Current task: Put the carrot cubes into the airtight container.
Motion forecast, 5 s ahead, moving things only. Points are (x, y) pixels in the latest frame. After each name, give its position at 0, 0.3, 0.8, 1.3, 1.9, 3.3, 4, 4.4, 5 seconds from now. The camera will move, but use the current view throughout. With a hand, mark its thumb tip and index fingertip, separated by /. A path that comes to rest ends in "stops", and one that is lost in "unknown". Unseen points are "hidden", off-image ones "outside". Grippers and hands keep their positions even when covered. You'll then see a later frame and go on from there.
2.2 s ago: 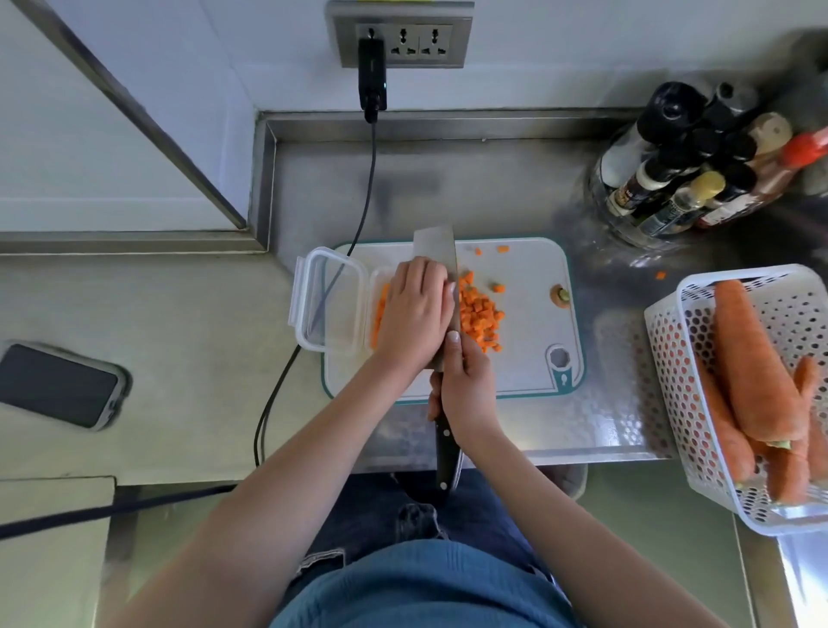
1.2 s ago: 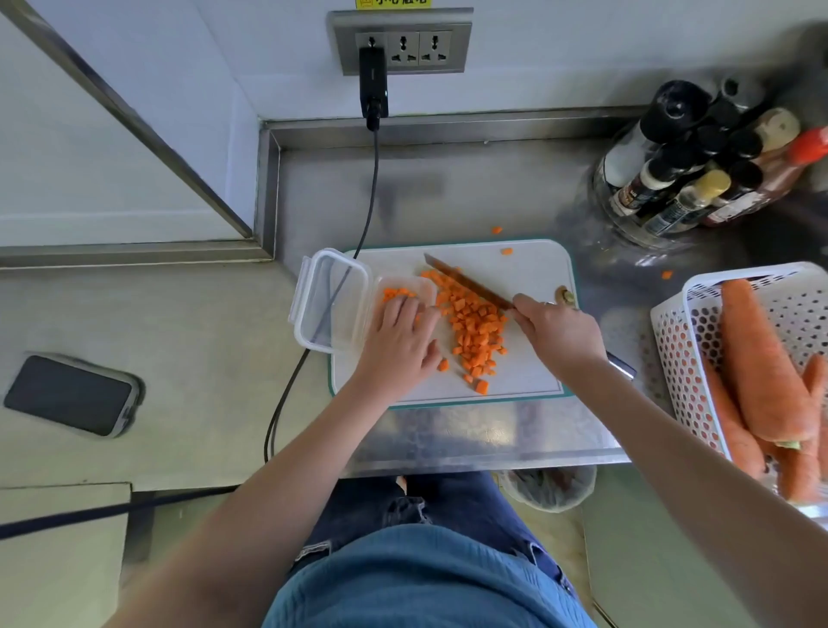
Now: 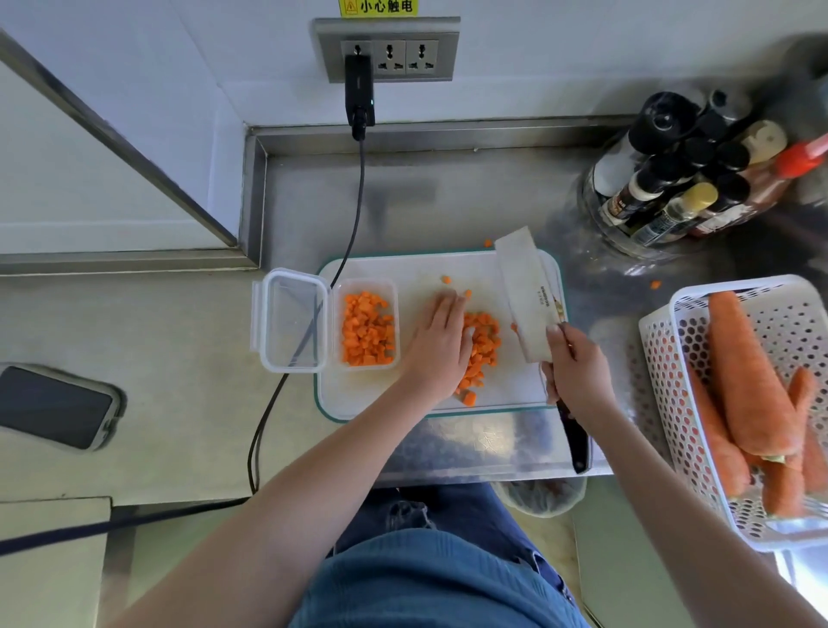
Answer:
cleaver with black handle: (543, 331) (535, 333) (530, 333) (525, 324) (506, 379) (402, 341) (417, 338) (519, 288) (499, 323)
pile of diced carrot cubes: (480, 348) (452, 322) (485, 343) (473, 340) (488, 344) (437, 332) (437, 332) (437, 332) (452, 338)
left hand: (470, 321)/(461, 294) (503, 351)/(516, 311) (487, 344)/(488, 307) (475, 394)/(460, 337) (501, 359)/(483, 312) (363, 315)/(360, 306) (383, 363)/(389, 328) (424, 398)/(434, 368) (449, 355)/(421, 314)
right hand: (551, 327)/(543, 350) (545, 317)/(523, 336) (541, 317)/(520, 336) (536, 321)/(532, 343) (512, 377)/(498, 405) (417, 341)/(405, 371) (429, 332)/(414, 354) (526, 289)/(525, 317) (505, 332)/(515, 339)

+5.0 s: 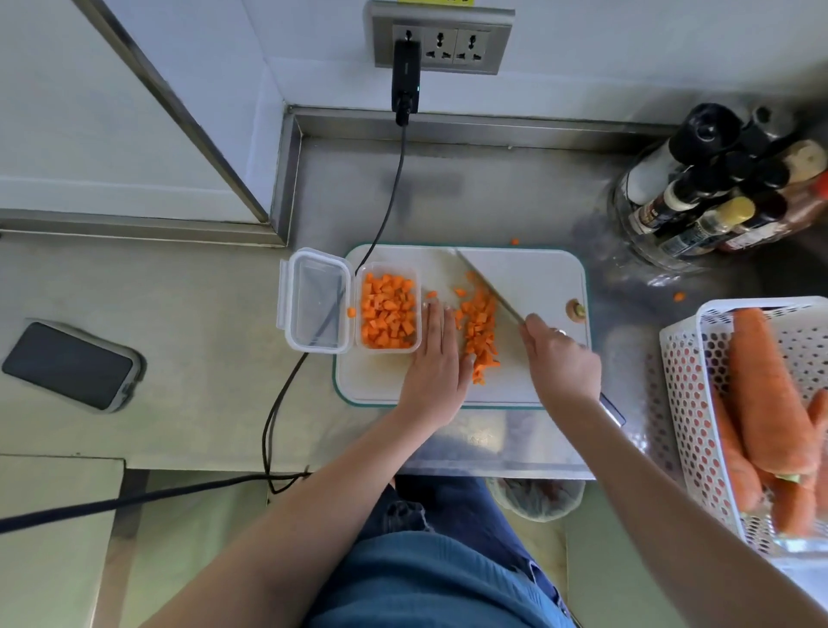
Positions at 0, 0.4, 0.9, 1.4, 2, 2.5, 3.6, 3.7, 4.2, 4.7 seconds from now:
cleaver with black handle: (521, 321) (550, 348) (556, 389) (485, 396) (489, 365) (399, 312) (513, 305) (508, 314) (550, 350) (513, 384)
pile of diced carrot cubes: (479, 330) (481, 345) (480, 343) (486, 354) (485, 328) (381, 269) (377, 293) stops
left hand: (470, 349)/(445, 306) (465, 328)/(450, 291) (465, 326)/(461, 305) (487, 342)/(490, 313) (493, 330)/(501, 311) (392, 269)/(395, 257) (439, 394)/(433, 376) (437, 382)/(431, 372) (435, 356)/(444, 343) (461, 339)/(447, 308)
right hand: (527, 330)/(536, 338) (558, 352)/(557, 376) (568, 393)/(544, 418) (501, 403)/(472, 423) (493, 377)/(464, 389) (405, 318)/(383, 342) (532, 321)/(537, 321) (541, 347)/(530, 329) (556, 355)/(550, 380) (526, 386)/(512, 413)

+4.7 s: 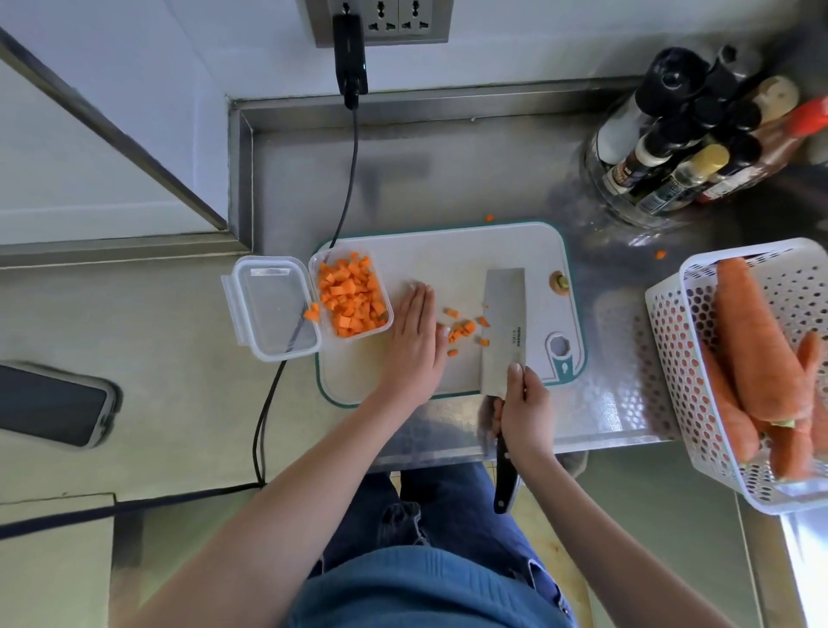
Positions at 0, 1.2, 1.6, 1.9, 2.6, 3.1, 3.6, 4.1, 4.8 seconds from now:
cleaver with black handle: (503, 365) (389, 335) (390, 334) (417, 326) (471, 364) (461, 374) (460, 371) (455, 371) (460, 352)
left hand: (445, 326)/(428, 295) (341, 289)/(355, 253) (357, 303)/(378, 262) (343, 301)/(356, 276) (441, 365)/(420, 317) (423, 349)/(429, 327) (425, 349)/(430, 331) (408, 368)/(423, 339) (422, 356)/(439, 319)
right hand: (517, 365)/(506, 394) (405, 327)/(383, 352) (409, 322)/(391, 349) (435, 318)/(421, 348) (484, 362)/(481, 394) (473, 370)/(460, 399) (476, 366)/(459, 392) (467, 369)/(452, 397) (471, 360)/(455, 390)

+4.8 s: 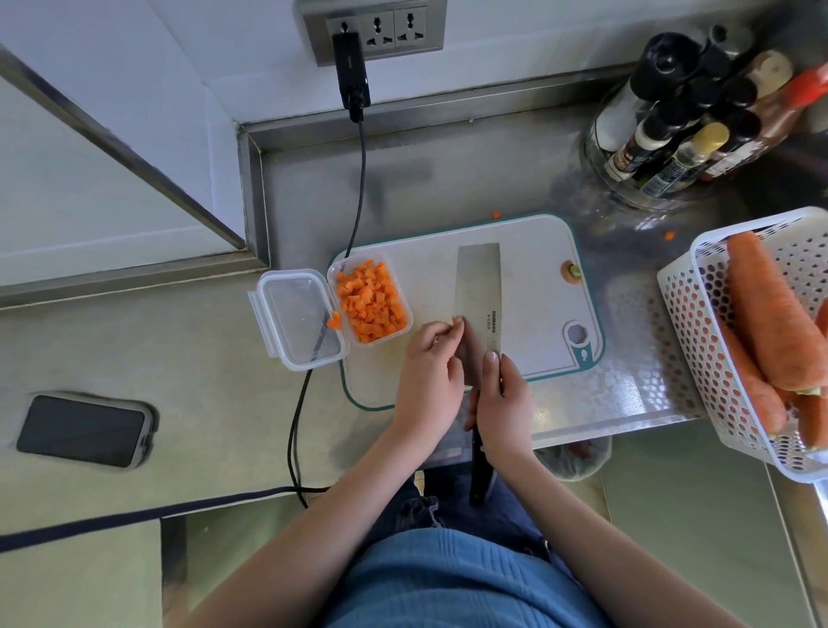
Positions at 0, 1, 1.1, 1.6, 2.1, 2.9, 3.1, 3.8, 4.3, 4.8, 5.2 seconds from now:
cleaver with black handle: (481, 347) (459, 326) (470, 325) (514, 337) (525, 358) (489, 490) stops
clear plastic container with hinged lid: (334, 311) (334, 311) (334, 311) (334, 311) (346, 304) (357, 334) (354, 336) (335, 341) (346, 336) (358, 317) (371, 308)
pile of diced carrot cubes: (370, 302) (370, 302) (370, 302) (370, 302) (370, 302) (379, 350) (379, 355) (354, 372) (359, 368) (364, 352) (372, 341)
left hand: (444, 354)/(457, 317) (349, 327)/(347, 283) (350, 329)/(358, 287) (336, 321)/(339, 306) (344, 307)/(338, 299) (356, 318)/(352, 303) (355, 319)/(352, 300) (368, 368)/(304, 315) (400, 382)/(300, 318) (400, 370)/(321, 290) (397, 363)/(337, 282)
right hand: (492, 354)/(479, 385) (494, 311)/(476, 336) (502, 311)/(487, 338) (529, 310)/(525, 351) (531, 322)/(551, 317) (420, 367)/(399, 369) (421, 371)/(402, 357) (394, 334)/(340, 312) (403, 321)/(358, 292) (415, 328)/(366, 307) (424, 336)/(371, 320)

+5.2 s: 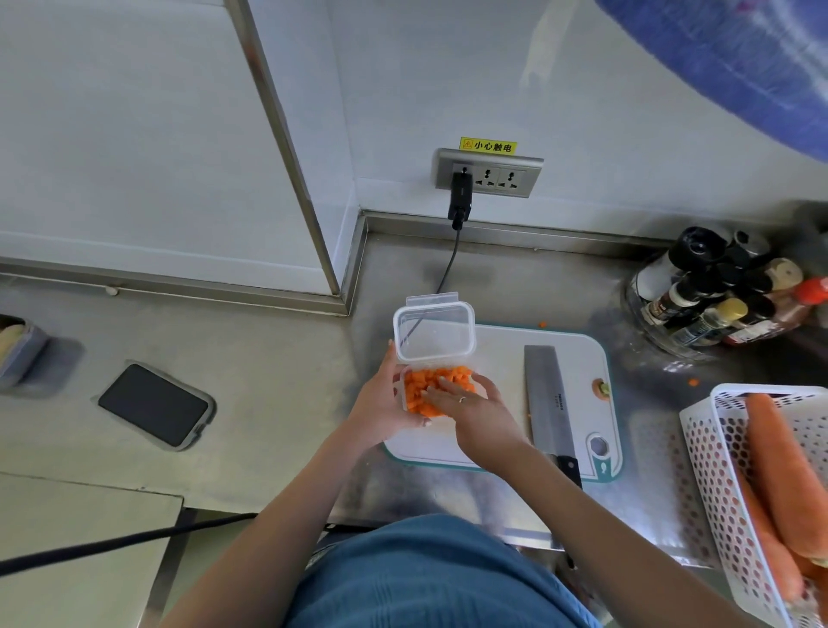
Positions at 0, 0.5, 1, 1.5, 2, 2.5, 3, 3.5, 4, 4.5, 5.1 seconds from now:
clear plastic container with hinged lid: (436, 363) (443, 361) (451, 361) (451, 387) (450, 390) (482, 376) (477, 367) (497, 361) (521, 350) (521, 341) (498, 337)
pile of diced carrot cubes: (431, 388) (441, 390) (448, 387) (450, 389) (450, 391) (477, 387) (475, 384) (491, 369) (515, 361) (514, 346) (500, 332)
left hand: (437, 420)/(405, 339) (437, 418)/(409, 333) (433, 406)/(418, 338) (437, 402)/(428, 357) (436, 403)/(425, 349) (475, 427)/(465, 341) (476, 364)/(457, 338) (503, 402)/(483, 321) (533, 352)/(509, 299) (498, 284)/(509, 296) (496, 327)/(478, 307)
right hand: (465, 404)/(424, 377) (496, 406)/(460, 365) (531, 370)/(506, 342) (458, 410)/(466, 355) (457, 428)/(460, 353) (494, 392)/(491, 346) (477, 373)/(489, 349) (521, 332)/(506, 345) (543, 328)/(536, 305) (541, 327)/(559, 300) (503, 365)/(524, 307)

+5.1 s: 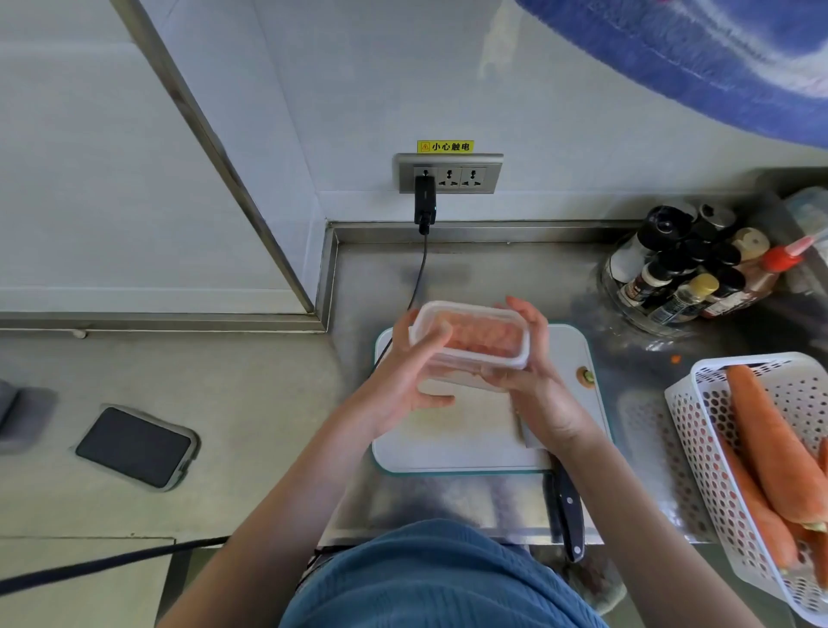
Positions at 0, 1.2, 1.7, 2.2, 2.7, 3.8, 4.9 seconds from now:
cleaver with black handle: (561, 477) (561, 477) (561, 477) (561, 477) (554, 401) (556, 414) (685, 481)
clear plastic container with hinged lid: (471, 343) (458, 290) stops
pile of diced carrot cubes: (472, 338) (458, 290) stops
single carrot cube: hidden (522, 315) (509, 312) (495, 380) (495, 380) (495, 380) hidden
left hand: (465, 336)/(449, 313) (409, 354)/(395, 321) (413, 363)/(401, 331) (426, 372)/(400, 346) (424, 380)/(398, 347) (418, 382)/(401, 341) (417, 382)/(401, 341)
right hand: (477, 372)/(495, 309) (536, 314)/(524, 311) (518, 317)/(510, 309) (570, 358)/(578, 359) (541, 462)/(563, 463) (519, 445)/(510, 452) (611, 478)/(601, 483)

